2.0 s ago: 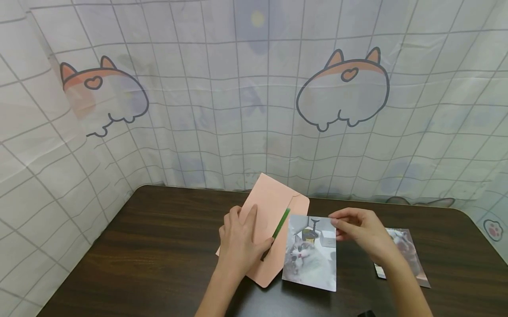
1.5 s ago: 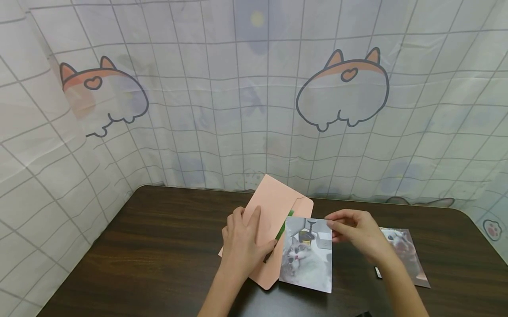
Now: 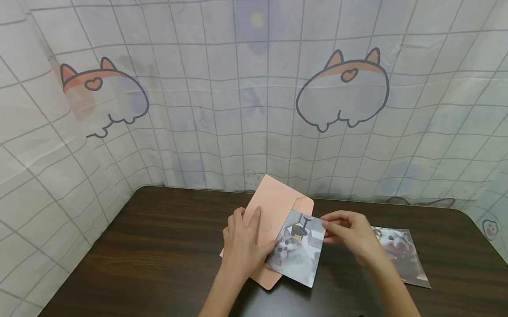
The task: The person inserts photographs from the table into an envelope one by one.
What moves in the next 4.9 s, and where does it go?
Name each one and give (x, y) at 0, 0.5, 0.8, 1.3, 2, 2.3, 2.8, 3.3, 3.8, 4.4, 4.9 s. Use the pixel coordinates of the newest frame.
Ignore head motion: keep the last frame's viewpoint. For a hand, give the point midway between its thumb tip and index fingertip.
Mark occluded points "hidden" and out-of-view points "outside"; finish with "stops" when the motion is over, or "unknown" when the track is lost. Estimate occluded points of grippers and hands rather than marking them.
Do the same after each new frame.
pink envelope: (269, 229) (269, 229) (270, 229) (271, 229) (273, 230) (274, 230) (276, 230) (278, 231) (281, 232) (284, 232) (286, 232)
left hand: (267, 221) (267, 221) (267, 221) (268, 221) (270, 221) (270, 222) (272, 223) (274, 224) (277, 224) (279, 225) (281, 226)
right hand: (317, 220) (320, 217) (322, 215) (321, 215) (318, 215) (316, 215) (313, 217) (311, 217) (310, 215) stops

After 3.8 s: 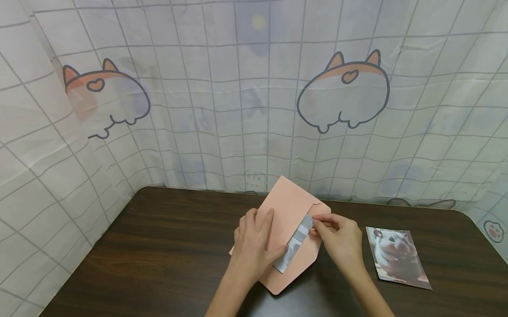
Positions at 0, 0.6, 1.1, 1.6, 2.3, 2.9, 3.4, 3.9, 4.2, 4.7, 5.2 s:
pink envelope: (282, 232) (285, 233) (287, 233) (286, 233) (280, 232) (278, 235) (279, 236) (282, 238) (286, 239) (291, 241) (293, 242)
left hand: (277, 225) (280, 226) (281, 227) (281, 226) (275, 225) (274, 227) (275, 227) (278, 228) (281, 229) (286, 231) (287, 231)
right hand: (310, 216) (309, 216) (309, 215) (308, 215) (308, 214) (316, 209) (322, 207) (330, 203) (338, 202) (350, 202) (362, 203)

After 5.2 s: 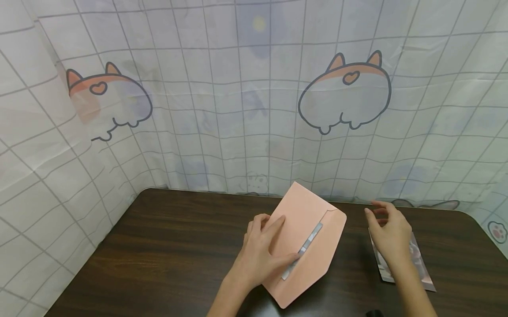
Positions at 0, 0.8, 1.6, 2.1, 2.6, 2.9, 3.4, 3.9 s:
right hand: (365, 205) (381, 208) (390, 211) (393, 211) (395, 212) (396, 214) (398, 218) (401, 223)

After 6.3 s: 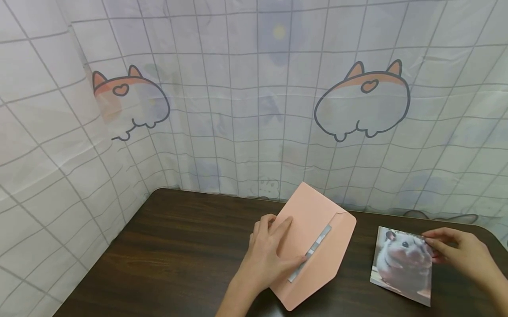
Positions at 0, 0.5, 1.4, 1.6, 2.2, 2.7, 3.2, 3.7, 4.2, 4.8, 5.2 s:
pink envelope: (302, 245) (298, 241) (294, 234) stops
gray cat photo: (312, 250) (308, 248) (303, 241) (301, 240) (298, 237) (297, 238) (297, 239) stops
white hamster photo: (403, 264) (399, 258) (384, 250) (381, 247) (374, 247) (366, 251) (360, 254) (355, 255) (345, 257) (337, 259) (332, 260)
left hand: (296, 234) (293, 231) (287, 226) (285, 225) (282, 223) (281, 224) (281, 224) (282, 225) (284, 225) stops
right hand: (418, 234) (418, 230) (404, 228) (402, 225) (396, 224) (388, 228) (383, 228) (377, 229) (367, 230) (358, 229) (352, 228)

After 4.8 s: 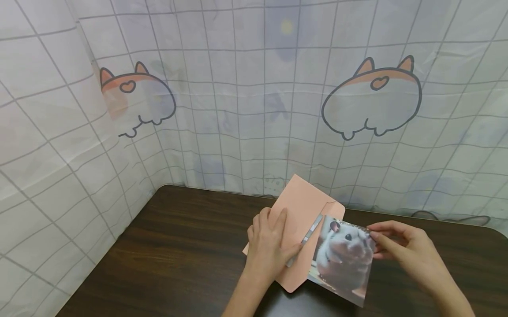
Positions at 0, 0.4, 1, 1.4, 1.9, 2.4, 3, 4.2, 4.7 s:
white hamster photo: (343, 259) (338, 260) (335, 261) (331, 260) (328, 258) (326, 254) (326, 250) (322, 250) (320, 249)
right hand: (365, 229) (359, 229) (354, 231) (352, 231) (350, 230) (352, 228) (352, 225) (344, 223) (338, 220)

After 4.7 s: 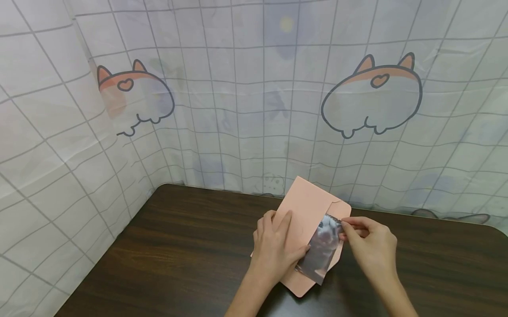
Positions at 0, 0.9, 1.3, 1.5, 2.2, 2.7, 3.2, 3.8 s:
pink envelope: (301, 234) (301, 233) (302, 233) (302, 233) (303, 233) (306, 234) (307, 237) (306, 247)
left hand: (297, 226) (296, 226) (297, 227) (297, 226) (298, 226) (300, 227) (301, 228) (300, 236)
right hand: (338, 219) (334, 216) (332, 216) (330, 216) (326, 215) (328, 214) (330, 217) (325, 227)

